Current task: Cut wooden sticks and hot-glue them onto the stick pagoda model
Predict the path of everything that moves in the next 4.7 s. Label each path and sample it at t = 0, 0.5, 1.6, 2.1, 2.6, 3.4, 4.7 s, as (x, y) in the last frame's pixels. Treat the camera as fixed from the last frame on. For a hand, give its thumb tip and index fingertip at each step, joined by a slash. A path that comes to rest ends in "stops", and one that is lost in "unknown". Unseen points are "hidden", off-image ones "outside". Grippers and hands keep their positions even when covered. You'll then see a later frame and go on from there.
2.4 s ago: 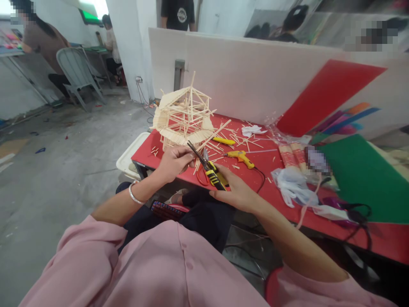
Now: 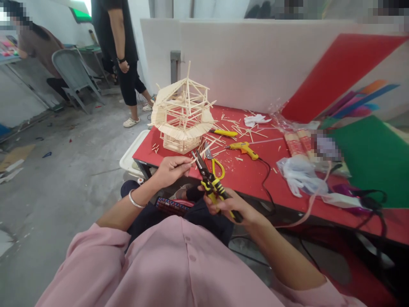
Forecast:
yellow and black cutting pliers: (210, 182) (229, 171) (236, 168) (239, 170) stops
scissors with red and yellow handles: (213, 164) (213, 164) (213, 164) (210, 159) (213, 181) (205, 185) (217, 168)
thin wooden stick: (201, 153) (202, 146) (201, 160) (182, 156) (183, 159) (179, 165) (144, 127)
left hand: (195, 165)/(192, 171) (202, 155)/(202, 149) (205, 163)/(205, 163) (188, 157)/(190, 154) (187, 160)/(190, 156) (185, 164)/(188, 168) (153, 126)/(154, 124)
right hand: (215, 206)/(199, 189) (224, 186)/(222, 180) (227, 169)/(237, 162) (210, 166)/(215, 160) (203, 186)/(208, 166) (193, 190)/(196, 176) (218, 173)/(216, 166)

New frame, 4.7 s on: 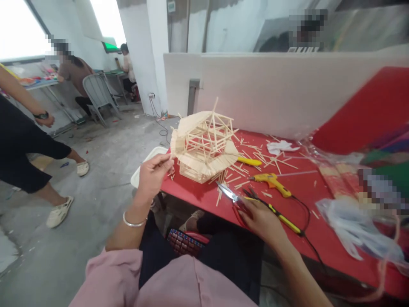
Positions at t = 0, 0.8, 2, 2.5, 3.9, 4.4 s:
thin wooden stick: (165, 160) (194, 118) (190, 124) stops
left hand: (174, 160)/(176, 158) (191, 118)/(192, 119) (181, 129)/(183, 128) stops
right hand: (242, 210)/(239, 199) (202, 114)/(201, 115) (202, 119)/(203, 119) stops

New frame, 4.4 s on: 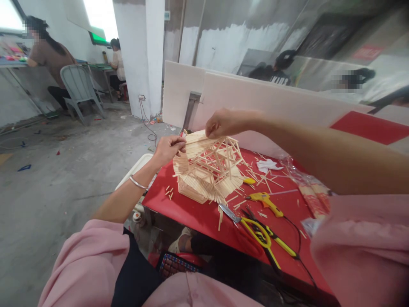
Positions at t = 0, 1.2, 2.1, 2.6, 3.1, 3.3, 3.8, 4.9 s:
thin wooden stick: (196, 140) (199, 139) (196, 133) (260, 192) (213, 189) hidden hidden hidden
thin wooden stick: hidden hidden hidden hidden hidden (212, 189) (217, 192) (216, 154)
left hand: (184, 144)/(187, 143) (184, 144)/(187, 145) (176, 136)/(180, 138) (228, 224)/(229, 222) (207, 213)/(205, 214) (207, 213)/(206, 215) (212, 213)/(211, 213) (192, 151)/(197, 146)
right hand: (209, 137)/(207, 138) (214, 131)/(209, 133) (214, 131)/(210, 129) (282, 187)/(274, 186) (231, 183)/(226, 181) (226, 183)/(223, 183) (224, 182)/(221, 185) (240, 169)/(231, 170)

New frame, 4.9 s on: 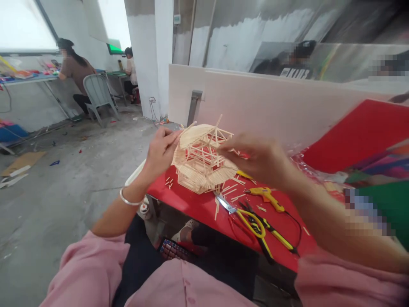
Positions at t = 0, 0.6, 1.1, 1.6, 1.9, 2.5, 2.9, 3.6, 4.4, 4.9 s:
thin wooden stick: (201, 142) (203, 131) (205, 130) (204, 131) (203, 130) (198, 133) stops
left hand: (181, 140)/(186, 136) (193, 134)/(195, 135) (195, 133)/(197, 134) (196, 133)/(197, 133) (193, 133)/(196, 133) (181, 137)/(184, 140) stops
right hand: (219, 153)/(214, 156) (207, 124)/(213, 120) (204, 120)/(217, 121) (207, 123)/(216, 121) (208, 129)/(217, 123) (213, 130)/(218, 127) (212, 131)/(218, 127) (211, 130)/(218, 128) stops

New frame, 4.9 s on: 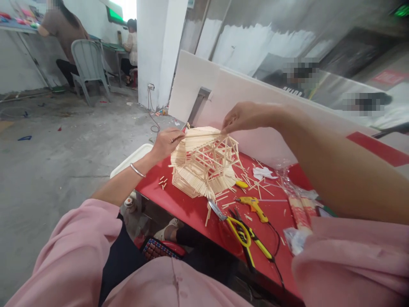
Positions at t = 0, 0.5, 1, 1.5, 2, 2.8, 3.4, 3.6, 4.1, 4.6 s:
yellow and black cutting pliers: (248, 234) (248, 234) (248, 234) (243, 232) (262, 245) (248, 249) (235, 236) (233, 237) (234, 242) (230, 245)
thin wooden stick: (203, 135) (222, 166) (244, 205) (250, 205) (245, 200) (256, 203) (253, 212) (255, 212) (253, 212) (248, 214)
right hand: (220, 132)/(223, 130) (260, 220)/(253, 213) (227, 231)/(229, 216) (243, 252)/(248, 228) (275, 265)/(255, 236) (240, 270)/(238, 238) (234, 255)/(236, 224) (231, 254)/(233, 225) (231, 260)/(228, 229) (229, 263)/(225, 232)

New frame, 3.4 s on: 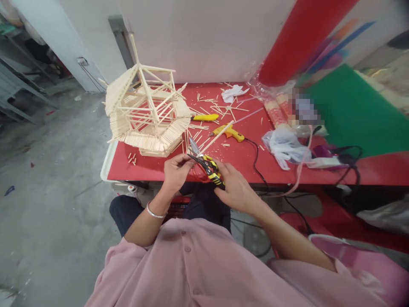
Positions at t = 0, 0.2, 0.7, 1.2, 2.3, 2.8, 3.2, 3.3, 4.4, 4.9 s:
yellow and black cutting pliers: (211, 171) (210, 172) (210, 176) (208, 179) (204, 189) (210, 180) (210, 194) (214, 192) (238, 163) (238, 163)
scissors with red and yellow handles: (201, 159) (201, 159) (201, 159) (201, 159) (201, 159) (201, 159) (201, 159) (201, 159) (217, 161) (205, 182)
thin wooden stick: (212, 142) (214, 140) (211, 142) (206, 146) (198, 156) (188, 151) (191, 162) (186, 160) (177, 170) (175, 169)
left hand: (198, 159)/(195, 161) (196, 161)/(196, 162) (197, 163)/(195, 173) (195, 166)/(191, 174) (189, 172)/(187, 179) (186, 157)/(187, 157) (194, 162)/(197, 157) (188, 159)/(190, 156) (184, 170)/(184, 166) (185, 168)/(188, 171)
right hand: (216, 185)/(211, 160) (214, 186)/(209, 161) (214, 190)/(205, 168) (214, 192)/(204, 171) (213, 210)/(203, 198) (220, 208)/(202, 190) (230, 222)/(203, 206) (229, 217)/(207, 202) (205, 174)/(213, 151) (196, 188)/(198, 168)

